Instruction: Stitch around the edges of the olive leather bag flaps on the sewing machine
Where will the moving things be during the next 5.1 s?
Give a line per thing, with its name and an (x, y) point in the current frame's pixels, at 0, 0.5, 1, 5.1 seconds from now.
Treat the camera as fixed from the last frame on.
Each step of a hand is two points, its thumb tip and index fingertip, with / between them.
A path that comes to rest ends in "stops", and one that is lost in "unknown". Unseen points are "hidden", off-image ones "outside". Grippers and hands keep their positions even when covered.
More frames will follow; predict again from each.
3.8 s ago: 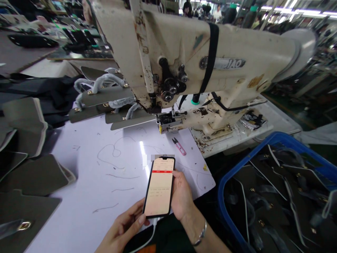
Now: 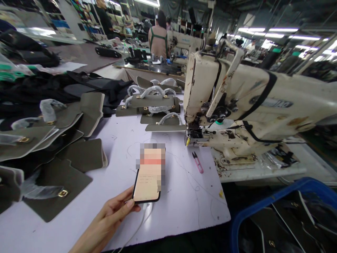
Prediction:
black smartphone with white cable: (149, 176) (153, 180) (155, 180) hidden
left hand: (133, 198)/(141, 183) (136, 206)/(143, 188) (138, 204)/(145, 188) unknown

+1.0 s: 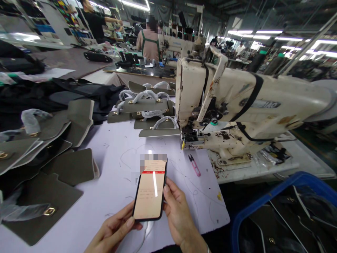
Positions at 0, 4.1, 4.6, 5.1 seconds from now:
olive leather flap with wrapped handle: (36, 207) hidden hidden (155, 157)

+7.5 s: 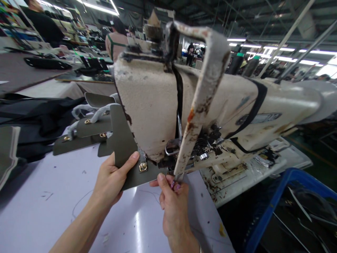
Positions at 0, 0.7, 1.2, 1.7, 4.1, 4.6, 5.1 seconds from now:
pink thread snips: (176, 184) (177, 184) (173, 184) (170, 183) (185, 182) (194, 181) (150, 186)
olive leather flap with wrapped handle: (134, 151) (134, 150) (132, 151) (125, 149) (112, 212) (133, 199) (133, 199)
olive leather flap with wrapped handle: (121, 171) (121, 171) (121, 171) (121, 171) (121, 171) (121, 171) (125, 155)
left hand: (140, 155)/(137, 152) (140, 153)/(136, 151) (139, 153)/(136, 152) (135, 156)/(132, 152) (146, 191)/(155, 213) (135, 205)/(136, 220) (123, 160)/(129, 152)
right hand: (160, 173)/(154, 188) (161, 174)/(154, 188) (159, 171)/(151, 186) (158, 168)/(150, 184) (168, 178)/(177, 190) (182, 176)/(177, 184) (151, 168)/(137, 173)

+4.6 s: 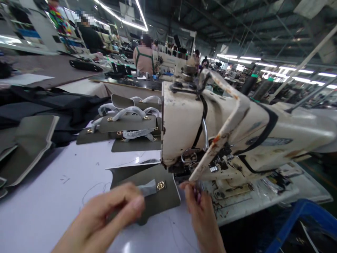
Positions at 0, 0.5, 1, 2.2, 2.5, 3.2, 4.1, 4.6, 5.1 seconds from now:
pink thread snips: (197, 191) (153, 190) (154, 178) (180, 197) (188, 196) (194, 195) (188, 200) (191, 195) (190, 195)
olive leather flap with wrapped handle: (140, 195) (140, 195) (140, 195) (139, 199) (137, 202) (137, 198) (138, 200) (135, 196) (115, 202)
olive leather flap with wrapped handle: (132, 171) (138, 154) (128, 156) (126, 127) stops
left hand: (141, 203)/(140, 218) (135, 159)/(140, 152) (123, 162)/(132, 152) (169, 226)/(175, 232) (156, 211)/(160, 226) (162, 206)/(163, 221) (168, 205)/(166, 218) (138, 215)/(141, 192) (164, 183)/(163, 177)
right hand: (187, 184)/(180, 191) (160, 171)/(146, 173) (159, 167)/(151, 165) (169, 192)/(171, 204) (178, 188)/(182, 207) (175, 195)/(174, 202) (172, 200)/(171, 196) (173, 198)/(172, 195) (173, 197)/(175, 205)

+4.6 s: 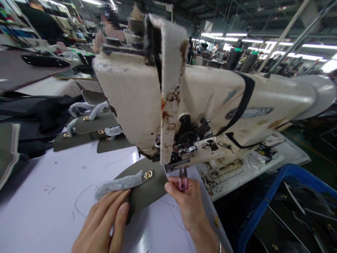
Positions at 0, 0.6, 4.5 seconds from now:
pink thread snips: (183, 180) (182, 180) (174, 171)
olive leather flap with wrapped handle: (131, 191) (109, 199) (147, 207)
left hand: (132, 208)/(132, 186) (155, 173)/(154, 168) (156, 170)/(160, 177)
right hand: (166, 186)/(164, 184) (164, 185)/(168, 192) (160, 171)/(159, 182)

